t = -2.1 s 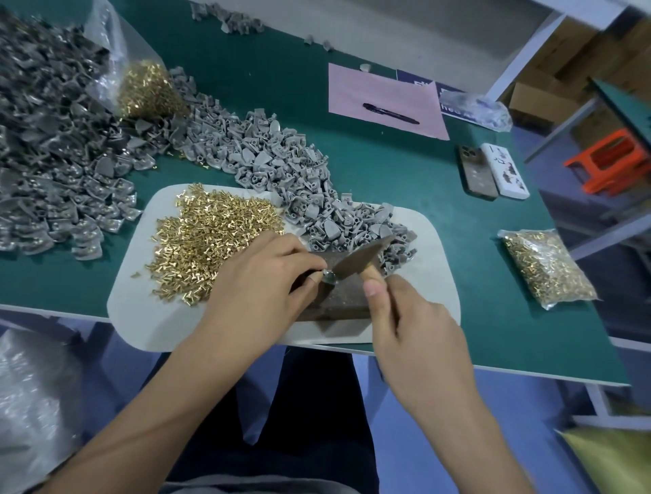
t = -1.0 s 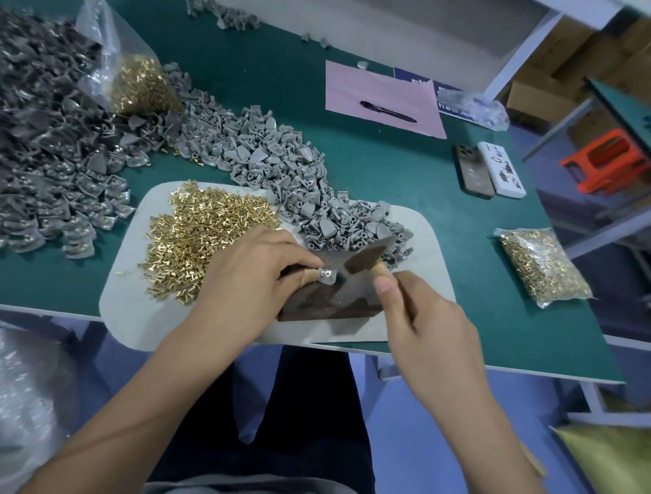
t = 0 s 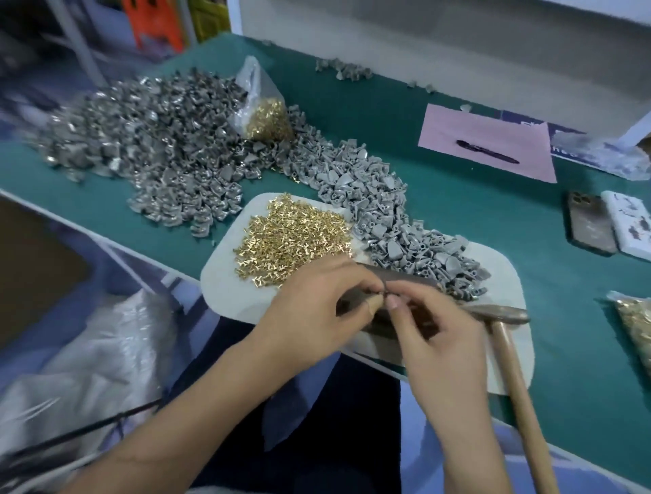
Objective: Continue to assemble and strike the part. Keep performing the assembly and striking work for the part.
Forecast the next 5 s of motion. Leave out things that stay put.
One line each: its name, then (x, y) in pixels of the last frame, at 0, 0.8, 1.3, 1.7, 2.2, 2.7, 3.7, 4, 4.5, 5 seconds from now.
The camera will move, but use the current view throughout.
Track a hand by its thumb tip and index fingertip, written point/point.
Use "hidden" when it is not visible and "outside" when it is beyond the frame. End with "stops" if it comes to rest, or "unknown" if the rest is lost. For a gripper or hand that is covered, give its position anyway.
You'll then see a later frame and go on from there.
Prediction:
small grey plastic part: (384, 295) (192, 240) (182, 220) (189, 220) (189, 220) hidden hidden hidden hidden hidden
small grey plastic part: hidden hidden hidden hidden hidden (432, 257) (399, 282) (381, 285) (379, 292) (378, 289)
left hand: (378, 296)/(380, 291) (159, 264)/(175, 265) (194, 239)/(195, 237) (202, 235)/(208, 233) (281, 236)/(292, 247) (435, 259)/(443, 250) (392, 290)/(398, 275) (373, 292)/(385, 273) (369, 293)/(379, 286) (370, 289)/(378, 285)
right hand: (392, 303)/(385, 289) (220, 242)/(218, 244) (210, 216)/(212, 219) (236, 218)/(235, 225) (287, 250)/(286, 234) (468, 298)/(462, 296) (454, 310)/(451, 309) (440, 310)/(437, 308) (389, 292)/(387, 292) (386, 289)/(386, 292)

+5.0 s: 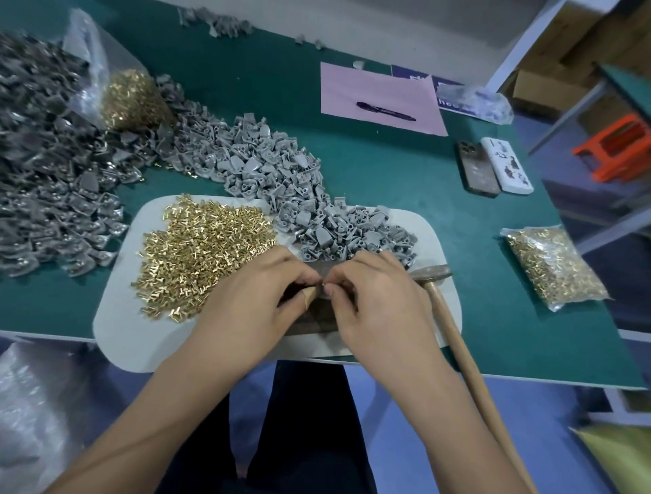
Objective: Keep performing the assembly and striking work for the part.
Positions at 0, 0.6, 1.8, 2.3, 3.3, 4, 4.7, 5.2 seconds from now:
hammer with wooden handle: (428, 275) (428, 275) (355, 267) (357, 271) (368, 257) (382, 251) (360, 272) (425, 285)
small grey plastic part: (321, 289) (321, 288) (325, 293) (326, 294) (328, 290) (329, 289) (330, 288) (361, 300)
left hand: (312, 291)/(320, 284) (315, 291)/(320, 281) (317, 292)/(316, 281) (321, 290)/(320, 281) (319, 288)/(318, 279) (321, 284)/(319, 278) (323, 284)/(319, 276) (350, 302)/(350, 296)
right hand: (329, 287)/(330, 290) (330, 287)/(329, 290) (370, 299)/(368, 275) (374, 304)/(365, 275) (378, 295)/(372, 264) (390, 288)/(383, 262) (378, 298)/(377, 271) (435, 321)/(435, 292)

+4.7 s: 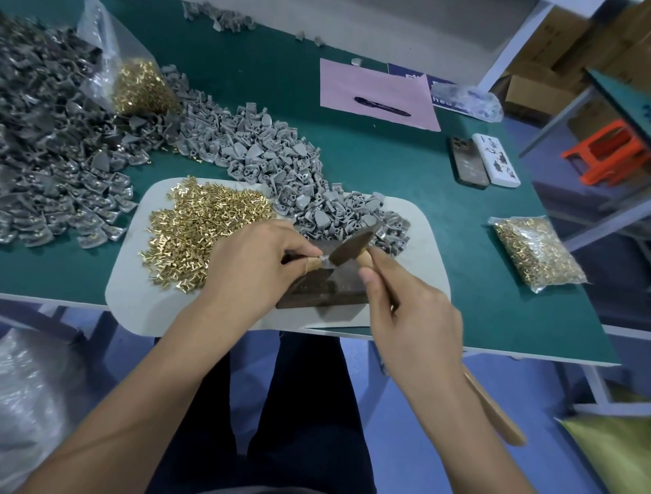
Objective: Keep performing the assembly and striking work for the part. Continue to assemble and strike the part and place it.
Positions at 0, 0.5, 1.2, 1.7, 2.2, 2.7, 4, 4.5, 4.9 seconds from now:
hammer with wooden handle: (356, 245) (416, 265) stops
small grey plastic part: (328, 262) (357, 272) (207, 277) (84, 261) (73, 265) (95, 247) hidden hidden hidden
left hand: (322, 258)/(318, 251) (346, 274)/(346, 269) (196, 285)/(199, 274) (75, 267)/(67, 270) (82, 260)/(84, 255) (113, 262)/(96, 230) (116, 189)/(108, 154) (115, 167)/(124, 152) (112, 166)/(119, 168)
right hand: (373, 268)/(372, 245) (425, 298)/(426, 271) (223, 276)/(214, 268) (154, 265)/(151, 260) (141, 245)/(149, 248) (188, 241)/(188, 239) (147, 166)/(139, 168) (196, 204)/(186, 207) (166, 196)/(158, 199)

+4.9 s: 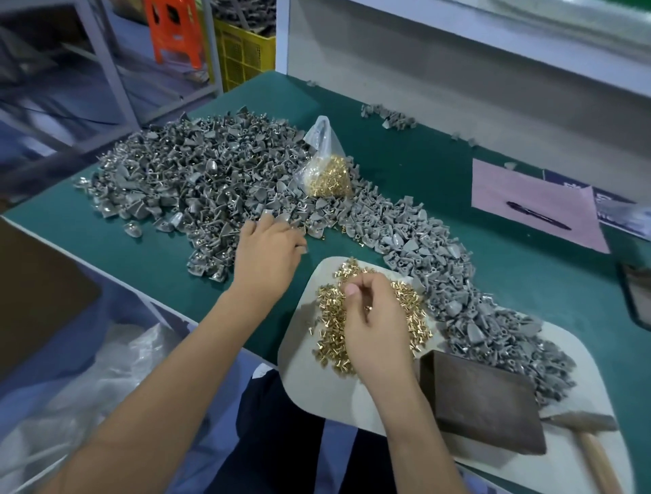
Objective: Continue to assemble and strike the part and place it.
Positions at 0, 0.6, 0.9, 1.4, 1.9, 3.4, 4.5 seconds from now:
small grey plastic part: hidden hidden hidden hidden hidden (543, 387) (518, 411)
dark metal block: (482, 402) (482, 402) (482, 402) (482, 402) (511, 412) (480, 403) (480, 403)
left hand: (303, 241)/(304, 240) (305, 332)/(319, 320) (321, 337)/(328, 339) (456, 351)/(458, 351) (549, 486)/(528, 379) (547, 395)/(549, 356) (517, 420)/(524, 408)
right hand: (349, 285)/(344, 286) (355, 322)/(348, 323) (376, 341)/(368, 338) (499, 379)/(500, 384) (608, 442)/(608, 445) (592, 442)/(586, 434) (599, 451)/(601, 436)

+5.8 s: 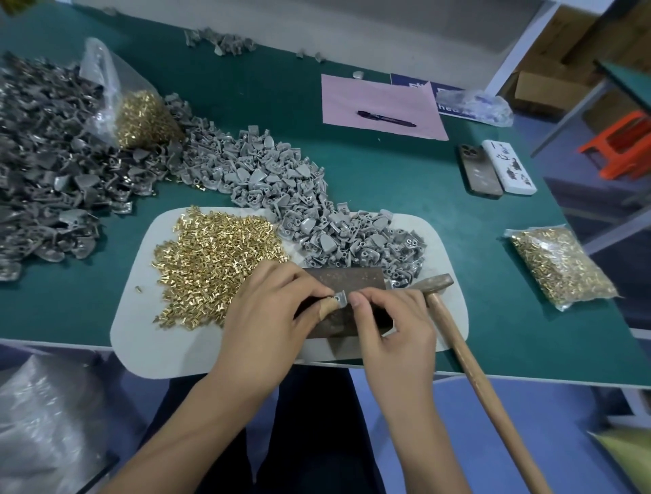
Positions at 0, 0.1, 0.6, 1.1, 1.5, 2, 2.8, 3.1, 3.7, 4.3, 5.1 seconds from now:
hammer with wooden handle: (429, 286) (429, 286) (429, 286) (429, 286) (429, 286) (429, 286) (429, 286) (429, 286) (426, 288) (378, 266) (373, 261)
small grey plastic part: (341, 298) (342, 302) (333, 294) (330, 292) (330, 292) (332, 283) (331, 281) (330, 283) (341, 284) stops
left hand: (338, 301)/(329, 295) (337, 303)/(332, 295) (334, 297)/(333, 285) (327, 295)/(325, 287) (324, 293)/(325, 286) (325, 284)/(324, 276) (324, 284)/(324, 273) (328, 286)/(327, 274) (330, 284)/(329, 278) (333, 286)/(330, 275) (338, 282)/(337, 273)
right hand: (355, 297)/(353, 297) (355, 295)/(352, 299) (341, 293)/(341, 296) (334, 285)/(333, 292) (338, 289)/(334, 294) (340, 276)/(334, 280) (336, 275)/(334, 280) (337, 280)/(334, 280) (433, 317)/(443, 306) (391, 289)/(391, 302) (382, 285)/(384, 293)

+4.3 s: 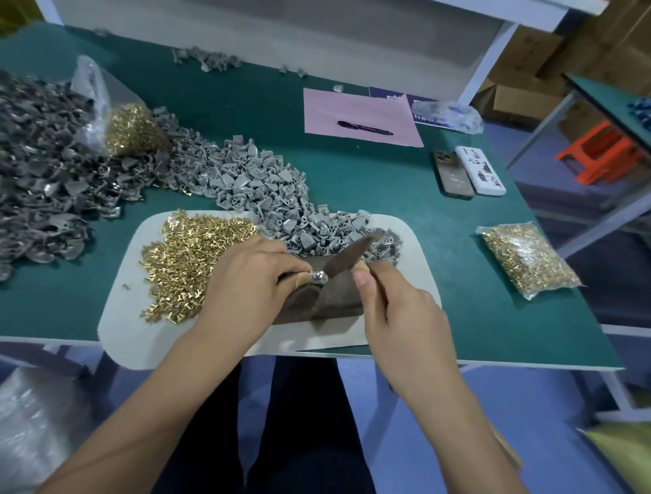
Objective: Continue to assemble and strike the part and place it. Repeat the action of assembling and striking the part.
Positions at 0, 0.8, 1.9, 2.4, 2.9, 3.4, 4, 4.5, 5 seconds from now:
hammer with wooden handle: (350, 256) (343, 251) (338, 260) (380, 248) (404, 283) (397, 283) stops
small grey plastic part: (318, 277) (321, 278) (317, 278) (320, 278) (319, 273) (257, 295) (86, 288) (90, 264) (90, 264)
left hand: (311, 279)/(309, 269) (316, 274)/(315, 266) (316, 272)/(315, 265) (315, 272)/(314, 268) (309, 278)/(306, 276) (238, 306)/(240, 298) (58, 309)/(59, 292) (89, 286)/(95, 280) (100, 282)/(110, 282)
right hand: (361, 274)/(363, 289) (352, 272)/(356, 281) (348, 276)/(353, 275) (388, 271)/(383, 262) (416, 312)/(411, 290) (262, 300)/(257, 276) (96, 283)/(92, 281) (117, 263)/(112, 262) (171, 278)/(159, 272)

